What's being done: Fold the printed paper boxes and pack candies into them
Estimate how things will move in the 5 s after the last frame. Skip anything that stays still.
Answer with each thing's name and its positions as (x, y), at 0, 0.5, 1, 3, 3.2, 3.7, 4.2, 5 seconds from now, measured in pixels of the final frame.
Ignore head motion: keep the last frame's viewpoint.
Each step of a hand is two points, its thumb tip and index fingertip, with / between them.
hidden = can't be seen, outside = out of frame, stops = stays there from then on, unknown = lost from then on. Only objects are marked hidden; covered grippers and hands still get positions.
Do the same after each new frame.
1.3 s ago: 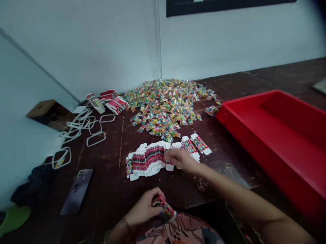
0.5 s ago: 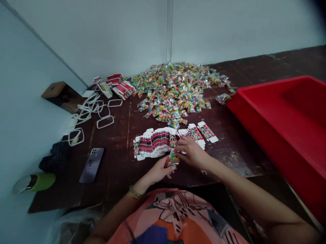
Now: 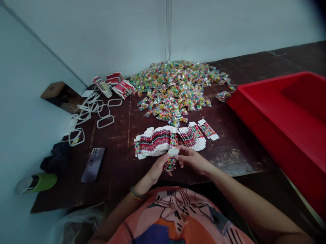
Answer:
colorful printed paper box: (171, 161) (169, 163) (178, 168) hidden hidden hidden hidden hidden
colorful printed paper box: (208, 129) (208, 129) (208, 129) (181, 174) (181, 179) (179, 186) (177, 184) (161, 161)
left hand: (167, 154)/(175, 157) (171, 157)/(177, 156) (180, 165)/(184, 159) (181, 178)/(177, 164) (179, 181)/(180, 173) (178, 181)/(184, 170) (179, 186)/(181, 167) (163, 164)/(160, 160)
right hand: (176, 156)/(174, 152) (174, 159)/(170, 158) (186, 164)/(179, 159) (188, 167)/(185, 170) (186, 174)/(185, 176) (180, 179)/(179, 180) (183, 188)/(172, 181) (208, 134)/(208, 123)

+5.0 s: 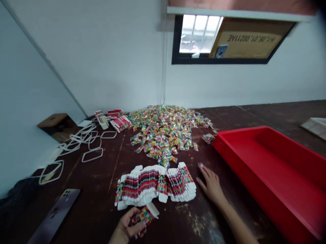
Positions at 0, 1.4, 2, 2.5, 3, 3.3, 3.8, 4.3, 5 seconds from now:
colorful printed paper box: (145, 216) (165, 220) (165, 213) hidden hidden hidden hidden hidden hidden
colorful printed paper box: (186, 176) (186, 176) (186, 176) (186, 176) (185, 172) (190, 177) (202, 174) (163, 229) outside
left hand: (146, 221)/(144, 214) (164, 211)/(173, 211) (168, 220)/(173, 208) (172, 214)/(177, 208) (177, 231)/(181, 226) (177, 230)/(180, 222) (176, 232)/(179, 223) (170, 226)/(173, 220) (167, 238)/(163, 222)
right hand: (198, 179)/(198, 167) (177, 214)/(174, 209) (170, 211)/(165, 206) (225, 242)/(219, 237) (184, 176)/(189, 174) (190, 177)/(193, 177) (195, 174)/(205, 171) (175, 220)/(171, 208) (166, 240)/(168, 228)

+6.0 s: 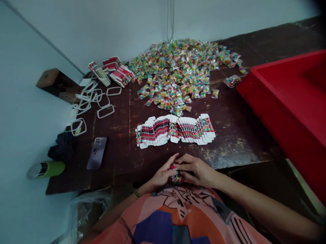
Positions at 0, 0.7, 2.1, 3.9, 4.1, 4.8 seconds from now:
colorful printed paper box: (176, 175) (161, 155) (177, 156) hidden hidden hidden
colorful printed paper box: hidden hidden hidden (179, 161) (180, 171) (184, 173)
left hand: (177, 174)/(179, 156) (162, 156)/(165, 151) (180, 155)/(182, 146) unknown
right hand: (183, 177)/(172, 171) (192, 114)/(190, 116) (179, 152)/(172, 147) (184, 162)/(183, 162) (185, 162)/(185, 157) (192, 163)/(188, 162)

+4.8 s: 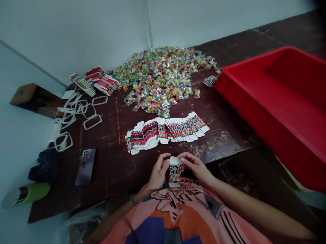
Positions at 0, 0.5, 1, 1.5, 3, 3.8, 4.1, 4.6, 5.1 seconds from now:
colorful printed paper box: (175, 171) (176, 174) (178, 172) (176, 172) (175, 173) (166, 160) (167, 157) (170, 154) (168, 157)
small clear candy packet: (197, 94) (197, 94) (197, 94) (197, 94) (197, 94) (194, 98) (210, 108) (178, 164) hidden
left hand: (171, 161)/(171, 156) (176, 165)/(184, 164) (176, 166)/(183, 165) (175, 169)/(182, 163) (175, 168)/(179, 163) (168, 163)/(170, 156) (167, 154)/(171, 153) (175, 159)/(174, 152) (164, 150)/(174, 155)
right hand: (181, 161)/(178, 160) (182, 164)/(177, 165) (179, 162)/(177, 162) (176, 165)/(173, 161) (182, 165)/(172, 167) (201, 105)/(199, 100) (211, 117)/(208, 112) (186, 162)/(184, 160) (176, 150)/(174, 148)

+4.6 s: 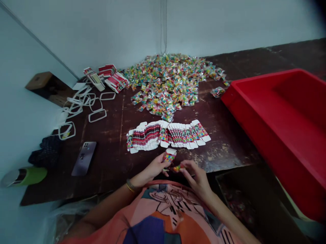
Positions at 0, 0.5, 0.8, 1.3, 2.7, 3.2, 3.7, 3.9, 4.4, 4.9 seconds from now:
colorful printed paper box: hidden hidden hidden hidden (176, 159) (183, 163) (175, 173) (173, 176) (168, 176) (168, 177)
left hand: (173, 164)/(174, 156) (164, 153)/(173, 159) (171, 158)/(175, 157) (173, 159)/(177, 155) (179, 163)/(178, 158) (187, 163)/(180, 165) (174, 172)/(173, 166) (171, 170)/(171, 166) (167, 173)/(172, 161) (168, 172)/(170, 158)
right hand: (184, 168)/(182, 166) (176, 154)/(174, 152) (174, 159)/(169, 156) (179, 159)/(172, 153) (182, 158)/(181, 151) (189, 160)/(189, 157) (184, 166)/(180, 166) (177, 173)/(174, 169) (169, 168)/(167, 167) (170, 166)/(167, 167)

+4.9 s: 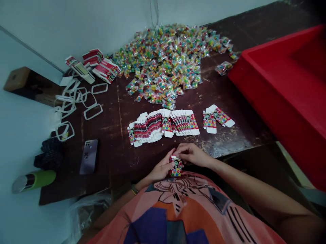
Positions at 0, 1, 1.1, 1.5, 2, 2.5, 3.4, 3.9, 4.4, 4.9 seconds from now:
colorful printed paper box: (176, 167) (157, 152) (166, 146) (173, 152) (172, 150) (173, 148) hidden hidden hidden hidden
colorful printed paper box: (222, 117) (222, 117) (222, 117) (222, 117) (222, 117) (222, 117) (220, 113) (173, 158) (173, 162) (178, 164)
small clear candy packet: hidden (196, 93) (180, 124) (172, 141) hidden hidden hidden hidden hidden hidden
left hand: (176, 163)/(175, 148) (160, 152)/(162, 149) (169, 149)/(170, 142) (178, 150)/(178, 145) (168, 142)/(177, 148) (173, 146)/(178, 139) (186, 150)/(189, 146) (183, 157)/(183, 154) (176, 159)/(173, 154) (175, 164)/(174, 154)
right hand: (178, 157)/(174, 158) (195, 97)/(193, 96) (187, 118)/(185, 119) (176, 135)/(176, 137) (177, 142)/(174, 138) (175, 141)/(170, 140) (220, 115)/(227, 113) (180, 151)/(177, 150) (176, 157)/(175, 152) (174, 167)/(174, 168)

